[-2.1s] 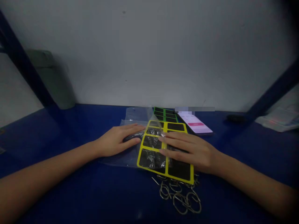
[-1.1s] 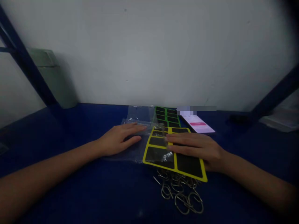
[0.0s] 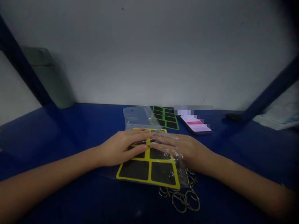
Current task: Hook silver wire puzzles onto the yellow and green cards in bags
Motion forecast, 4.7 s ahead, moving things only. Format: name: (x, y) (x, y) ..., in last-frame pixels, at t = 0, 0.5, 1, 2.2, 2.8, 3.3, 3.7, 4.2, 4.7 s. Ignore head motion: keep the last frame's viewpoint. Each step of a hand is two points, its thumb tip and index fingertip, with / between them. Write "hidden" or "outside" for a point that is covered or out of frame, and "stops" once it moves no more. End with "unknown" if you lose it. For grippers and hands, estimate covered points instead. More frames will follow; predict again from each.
yellow card with black panels: (149, 154) (140, 151) (135, 145) (136, 146) (136, 148) (136, 148) (137, 149) (139, 150) (137, 146)
clear plastic bag: (145, 154) (145, 152) (140, 145) (141, 146) (141, 147) (142, 147) (142, 148) (142, 150) (141, 145)
small silver looped wire puzzle: hidden hidden hidden (176, 139) (174, 139) (176, 136) (174, 136) (155, 140) hidden
left hand: (145, 147)/(155, 135) (144, 144)/(154, 133) (142, 138)/(148, 128) (140, 137)/(147, 129) (141, 138)/(148, 129) (140, 138)/(148, 130) (140, 138)/(149, 130) (142, 141)/(152, 132) (140, 137)/(148, 129)
right hand: (167, 152)/(152, 146) (169, 151)/(158, 148) (180, 165)/(167, 151) (191, 144)/(186, 144) (186, 140)/(180, 139) (188, 139)/(184, 136) (185, 149)/(178, 150) (174, 156)/(163, 153) (173, 157)/(164, 145)

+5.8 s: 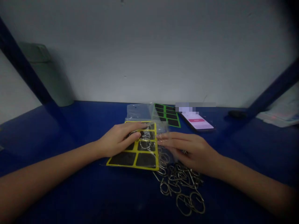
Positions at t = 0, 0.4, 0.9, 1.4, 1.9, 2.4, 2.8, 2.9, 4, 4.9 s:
silver twisted wire puzzle: hidden (165, 147) (167, 144) (161, 140) (150, 143) (145, 146) (142, 146) (142, 146) hidden hidden
small silver wire puzzle: hidden hidden hidden hidden hidden hidden (164, 150) (164, 149) (157, 145) hidden
right hand: (171, 148)/(158, 146) (170, 152)/(161, 142) (173, 144)/(168, 143) (172, 144)/(164, 145) (166, 152)/(152, 147) (170, 154)/(152, 152) (173, 149)/(161, 145) (172, 152)/(162, 145) (170, 149)/(161, 151) (173, 166)/(163, 160)

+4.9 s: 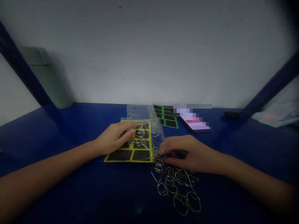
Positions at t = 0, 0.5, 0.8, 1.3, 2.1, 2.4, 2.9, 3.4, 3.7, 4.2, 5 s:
tangled bunch of silver wire puzzles: (161, 158) (172, 146) (173, 154) (171, 151) (176, 136) (176, 135) (178, 132) (173, 137) (174, 133) (173, 134) (169, 134)
silver pointed wire puzzle: (159, 167) (160, 149) (159, 153) stops
right hand: (168, 163)/(159, 157) (172, 142)/(166, 140) (173, 138)/(168, 135) (174, 146)/(165, 142) (176, 129)/(172, 124) (177, 128)/(173, 121) (177, 128)/(173, 123) (175, 130)/(172, 124) (175, 131)/(171, 124) (173, 128)/(173, 125) (170, 138)/(161, 127)

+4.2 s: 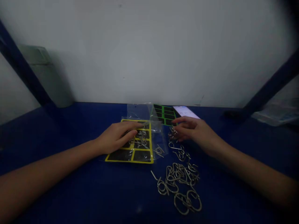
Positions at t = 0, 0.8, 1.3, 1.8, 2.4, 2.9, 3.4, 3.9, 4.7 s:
tangled bunch of silver wire puzzles: (173, 133) (169, 133) (173, 129) (173, 127) (178, 128) (175, 130) stops
right hand: (174, 127)/(173, 124) (171, 137)/(162, 125) (172, 127)/(169, 119) (175, 124)/(171, 116) (180, 119)/(177, 114) (179, 119)/(175, 116) (178, 121)/(176, 116) stops

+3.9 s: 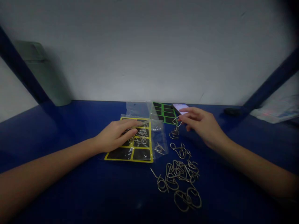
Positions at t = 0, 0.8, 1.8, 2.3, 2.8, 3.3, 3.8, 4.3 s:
right hand: (179, 117)/(179, 112) (180, 118)/(178, 112) (182, 117)/(179, 111) (175, 130)/(171, 114) (175, 131)/(168, 117) (174, 129)/(169, 118) (175, 128)/(170, 116) (176, 126)/(170, 114)

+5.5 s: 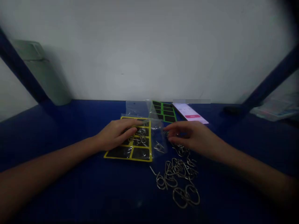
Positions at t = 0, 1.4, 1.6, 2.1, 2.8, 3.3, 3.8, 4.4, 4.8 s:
tangled bunch of silver wire puzzles: (167, 133) (145, 140) (142, 137) (142, 137) (142, 137) (145, 139) (142, 136) (142, 135) (143, 138)
silver curled wire puzzle: hidden hidden (169, 136) (169, 136) (172, 132) (157, 139) hidden hidden hidden
silver pointed wire puzzle: (159, 147) (159, 147) (159, 147) (159, 147) (159, 147) (159, 147) (159, 147) (166, 139) (162, 133)
left hand: (135, 130)/(142, 124) (135, 129)/(143, 124) (133, 126)/(141, 121) (134, 127)/(141, 123) (134, 127)/(141, 123) (136, 127)/(145, 123) (133, 125)/(141, 121) (132, 122)/(141, 121) (133, 124)/(143, 122)
right hand: (169, 139)/(163, 132) (166, 144)/(152, 141) (171, 136)/(163, 129) (172, 140)/(161, 131) (173, 136)/(167, 124) (163, 150)/(154, 152) (169, 152)/(159, 142) (172, 142)/(160, 142) (170, 140)/(161, 141)

